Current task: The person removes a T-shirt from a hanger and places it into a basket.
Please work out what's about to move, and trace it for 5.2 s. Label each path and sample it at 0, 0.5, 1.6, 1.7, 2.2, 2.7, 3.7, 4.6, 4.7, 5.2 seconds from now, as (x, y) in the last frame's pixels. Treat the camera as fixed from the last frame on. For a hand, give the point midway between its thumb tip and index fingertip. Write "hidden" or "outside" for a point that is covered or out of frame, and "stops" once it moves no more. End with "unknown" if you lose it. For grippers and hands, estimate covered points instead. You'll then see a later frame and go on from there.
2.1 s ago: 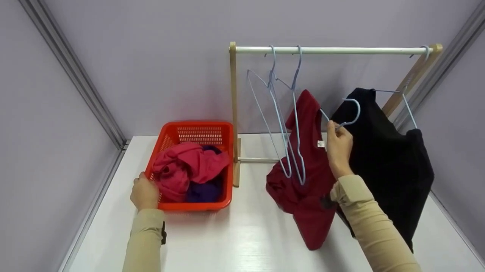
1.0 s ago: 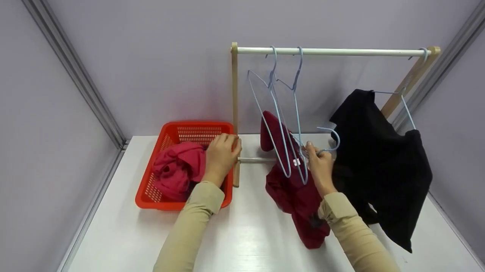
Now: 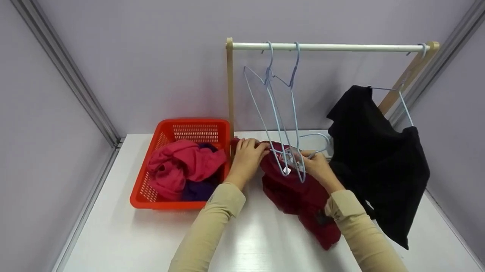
dark red T-shirt: (297, 189) (296, 187) (297, 186) (297, 186) (289, 189) (285, 192) (282, 192) (282, 195) stops
light blue wire hanger: (297, 156) (298, 154) (301, 150) (302, 149) (299, 147) (289, 149) (293, 146) (318, 133) (321, 129) (327, 128)
left hand: (268, 147) (250, 138) (237, 143) (239, 144) (269, 151) (286, 155) (285, 161) (272, 165) (270, 166) (269, 176)
right hand: (293, 155) (297, 154) (309, 148) (309, 147) (302, 142) (285, 143) (283, 145) (309, 123) (312, 121) (325, 111)

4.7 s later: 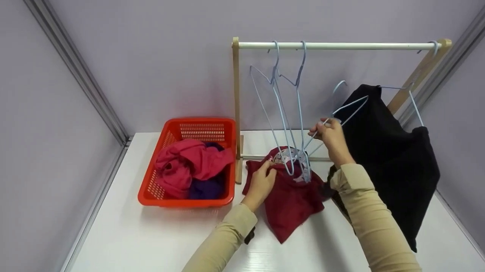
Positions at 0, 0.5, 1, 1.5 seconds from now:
light blue wire hanger: (328, 128) (334, 128) (330, 109) (323, 111)
left hand: (276, 166) (274, 176) (274, 184) (269, 187)
right hand: (318, 121) (332, 110) (328, 93) (323, 91)

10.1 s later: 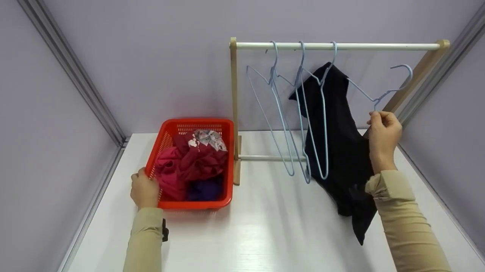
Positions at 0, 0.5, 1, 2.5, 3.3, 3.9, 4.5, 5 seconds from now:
black T-shirt: (342, 151) (335, 156) (331, 160) (325, 170) (321, 179) stops
light blue wire hanger: (371, 110) (358, 122) (353, 131) (336, 149) (328, 159) (335, 158) (336, 156) (335, 150)
left hand: (150, 171) (150, 172) (150, 171) (241, 148) (277, 168) (256, 153) (249, 157) (263, 161)
right hand: (371, 113) (358, 122) (355, 129) (338, 144) (327, 156) (339, 155) (345, 152) (343, 148)

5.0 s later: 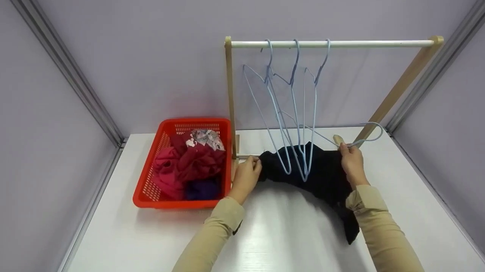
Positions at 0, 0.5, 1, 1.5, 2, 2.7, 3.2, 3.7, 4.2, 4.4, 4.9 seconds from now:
black T-shirt: (317, 174) (307, 186) (301, 191) (296, 193) (295, 194) (292, 192) (287, 192) (288, 195) (288, 198) (288, 201) (281, 191)
light blue wire hanger: (332, 147) (307, 148) (295, 153) (299, 152) (314, 146) (330, 144) (336, 148) (344, 147) (350, 124) (346, 118) (346, 108)
left hand: (261, 159) (279, 160) (288, 165) (290, 171) (287, 175) (271, 166) (258, 159) (273, 178) (266, 192) (267, 198) (259, 171)
right hand: (341, 145) (309, 151) (289, 155) (292, 152) (307, 145) (330, 127) (341, 128) (346, 122) (352, 101) (351, 95) (352, 84)

